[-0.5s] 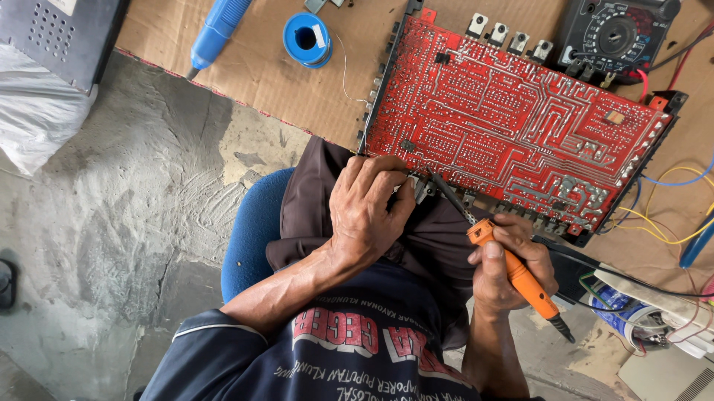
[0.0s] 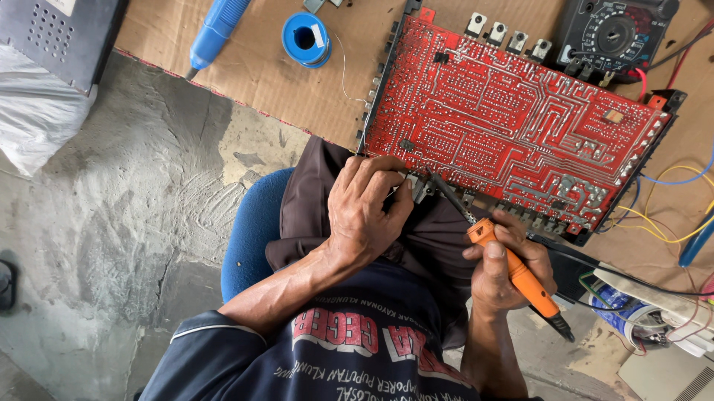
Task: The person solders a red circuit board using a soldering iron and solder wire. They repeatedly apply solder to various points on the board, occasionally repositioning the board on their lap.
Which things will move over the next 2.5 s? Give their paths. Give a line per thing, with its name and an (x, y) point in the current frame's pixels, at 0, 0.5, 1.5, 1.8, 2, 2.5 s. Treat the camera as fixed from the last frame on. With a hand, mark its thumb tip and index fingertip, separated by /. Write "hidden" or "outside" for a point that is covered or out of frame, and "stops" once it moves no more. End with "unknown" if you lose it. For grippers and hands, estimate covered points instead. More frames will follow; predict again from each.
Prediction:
orange soldering iron: (502, 254) (503, 255) (503, 253) (502, 253) (512, 260) (473, 238)
thin solder wire: (364, 145) (363, 145) (363, 146) (363, 145) (364, 146) (369, 178)
left hand: (406, 176)/(401, 185) (405, 178)/(400, 186) (408, 176)/(403, 184) (409, 177)/(402, 184) (410, 182)/(404, 187) (437, 240)/(433, 233)
right hand: (494, 245)/(501, 233) (499, 249)/(502, 239) (503, 244)/(503, 232) (496, 247)/(504, 233) (517, 260)/(522, 244) (449, 236)/(462, 230)

